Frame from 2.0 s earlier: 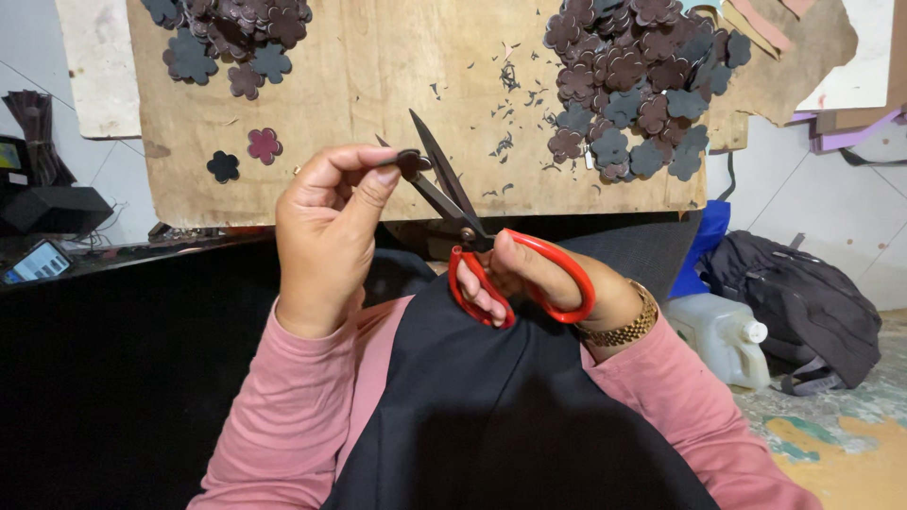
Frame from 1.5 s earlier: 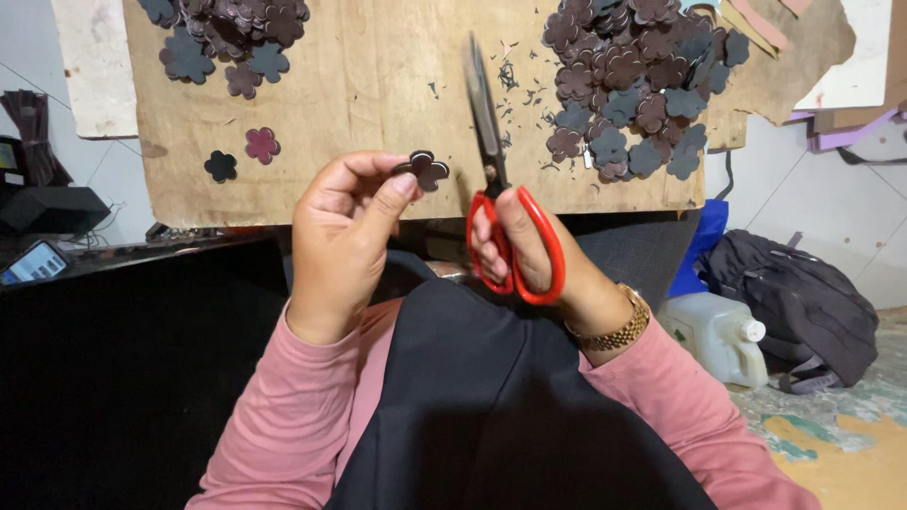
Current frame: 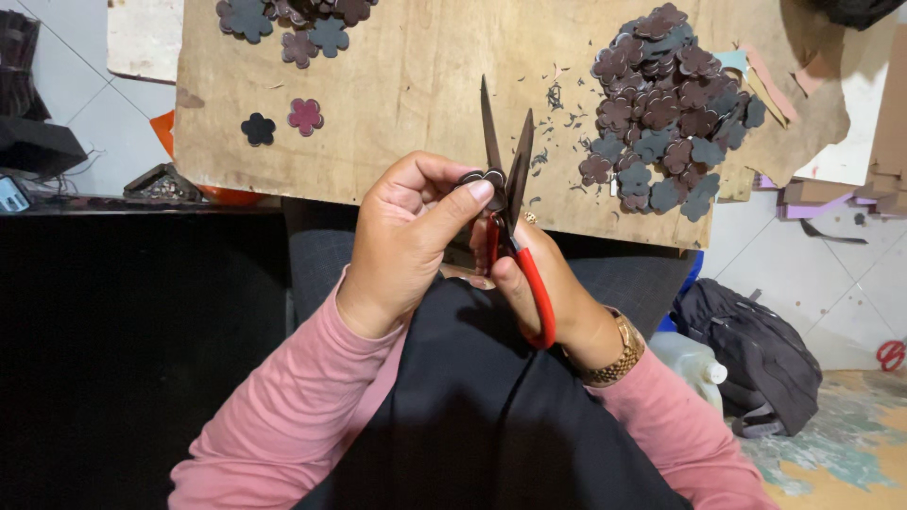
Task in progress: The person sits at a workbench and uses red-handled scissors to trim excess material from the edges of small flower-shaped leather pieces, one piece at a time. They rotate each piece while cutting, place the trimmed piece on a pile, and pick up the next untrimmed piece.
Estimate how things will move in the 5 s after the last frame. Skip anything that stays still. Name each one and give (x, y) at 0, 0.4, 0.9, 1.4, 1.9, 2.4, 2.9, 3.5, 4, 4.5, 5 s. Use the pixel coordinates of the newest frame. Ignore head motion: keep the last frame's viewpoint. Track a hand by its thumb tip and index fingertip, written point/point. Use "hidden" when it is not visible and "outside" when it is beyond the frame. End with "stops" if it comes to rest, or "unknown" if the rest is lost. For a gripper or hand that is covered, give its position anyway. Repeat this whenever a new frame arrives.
dark brown leather flower: (485, 188) (490, 188) (471, 186) (463, 189) (466, 189) (457, 184) (455, 183) (459, 183) (454, 176) (459, 178) (465, 181)
left hand: (477, 189)/(472, 178) (483, 189)/(480, 182) (471, 186)/(470, 172) (468, 192)/(458, 159) (471, 194)/(455, 157) (466, 191)/(448, 142) (463, 193)/(443, 130) (467, 191)/(447, 130) (461, 187)/(443, 135) (463, 188)/(458, 157) (471, 194)/(448, 149)
right hand: (502, 272)/(475, 248) (508, 263)/(476, 253) (507, 270)/(483, 261) (501, 278)/(480, 255) (499, 271)/(483, 260) (496, 274)/(479, 262) (495, 281)/(466, 231) (496, 277)/(463, 228) (500, 271)/(483, 256) (485, 277)/(467, 241) (495, 276)/(464, 235)

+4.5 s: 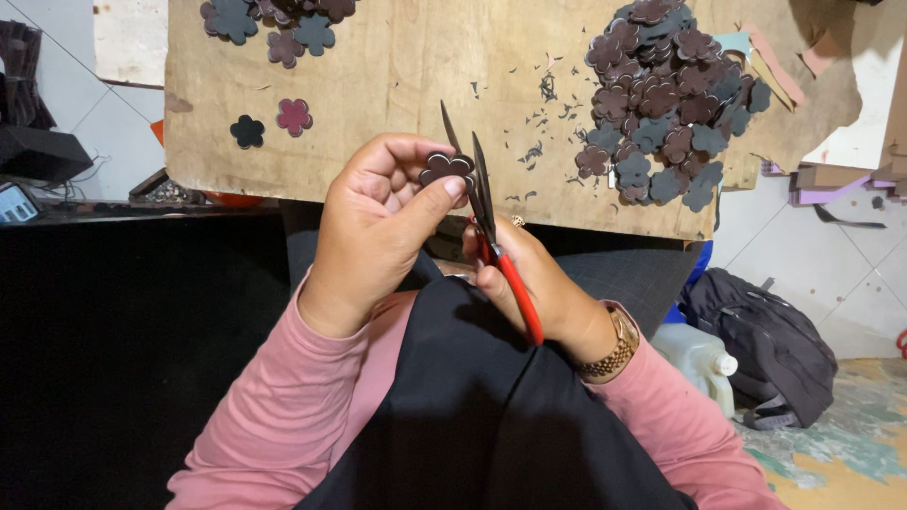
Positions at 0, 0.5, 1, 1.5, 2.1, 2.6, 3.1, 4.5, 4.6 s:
red-handled scissors: (489, 235) (491, 237) (493, 237) (494, 237) (489, 237) (487, 239) (483, 240) (619, 190) (588, 190)
dark brown leather flower: (448, 174) (455, 177) (460, 177) (461, 178) (452, 173) (448, 165) (449, 165) (470, 195) (466, 190)
left hand: (453, 185)/(446, 153) (461, 191)/(437, 145) (465, 188)/(439, 148) (466, 188)/(440, 150) (456, 190)/(426, 141) (451, 185)/(418, 132) (441, 183)/(410, 132) (467, 200)/(463, 177) (463, 199)/(462, 176)
right hand: (478, 276)/(461, 238) (487, 275)/(458, 233) (490, 276)/(462, 243) (490, 270)/(464, 250) (486, 272)/(472, 261) (485, 274)/(472, 263) (473, 277)/(470, 266) (545, 208)/(562, 192) (523, 220)/(541, 196)

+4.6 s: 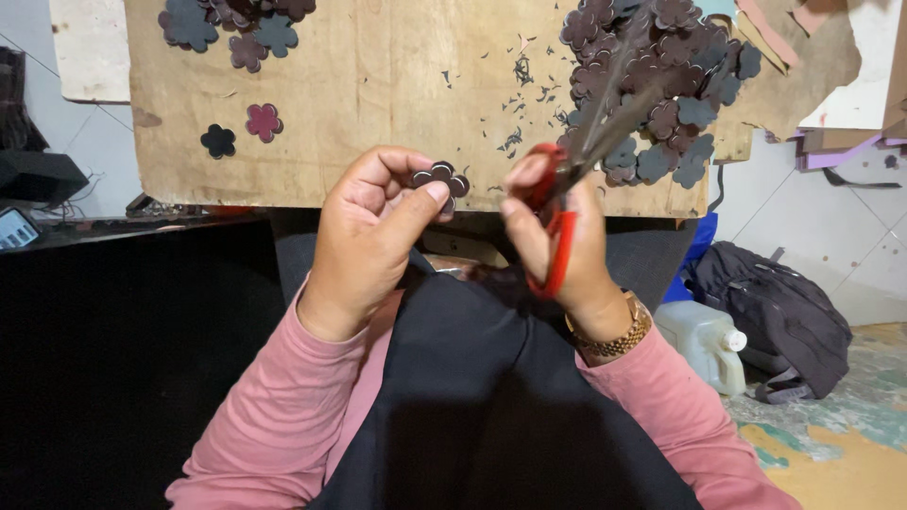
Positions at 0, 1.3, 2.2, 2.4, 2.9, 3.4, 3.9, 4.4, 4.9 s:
red-handled scissors: (570, 173) (482, 224) (483, 228) (483, 229) (485, 228) (481, 230) (476, 231) stops
dark brown leather flower: (441, 183) (460, 194) (454, 191) (453, 192) (457, 192) (453, 191) (432, 191) (417, 185) (413, 176)
left hand: (439, 192)/(436, 168) (456, 192)/(436, 184) (449, 193)/(429, 187) (450, 192)/(431, 186) (453, 193)/(434, 187) (449, 195)/(429, 186) (436, 190)/(419, 172) (428, 187)/(410, 163) (420, 183)/(394, 130)
right hand: (506, 208)/(522, 182) (475, 270)/(444, 207) (479, 271)/(457, 242) (475, 277)/(447, 217) (476, 268)/(452, 226) (476, 267)/(463, 246) (469, 268)/(467, 252) (464, 270)/(462, 250) (465, 276)/(462, 259)

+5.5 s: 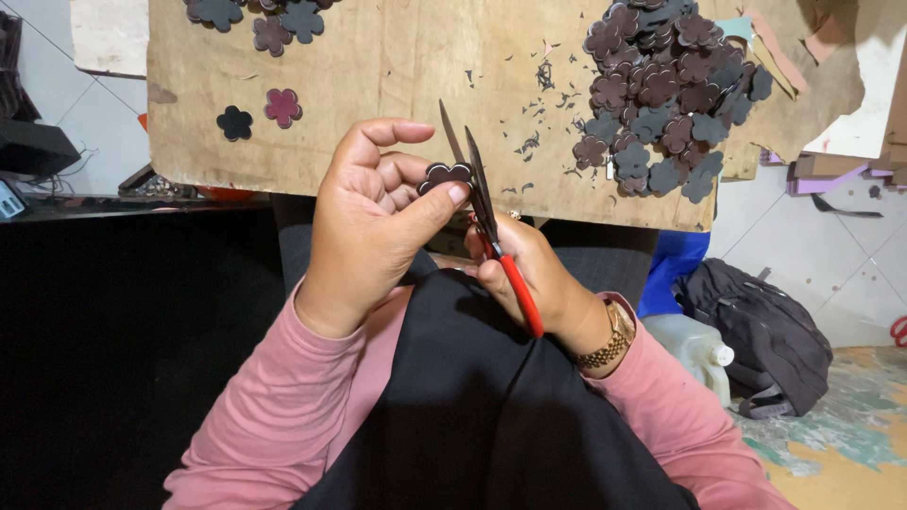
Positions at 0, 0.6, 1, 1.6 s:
left hand: (454, 191)/(428, 130) (435, 183)/(410, 113) (432, 180)/(401, 110) (444, 187)/(415, 117)

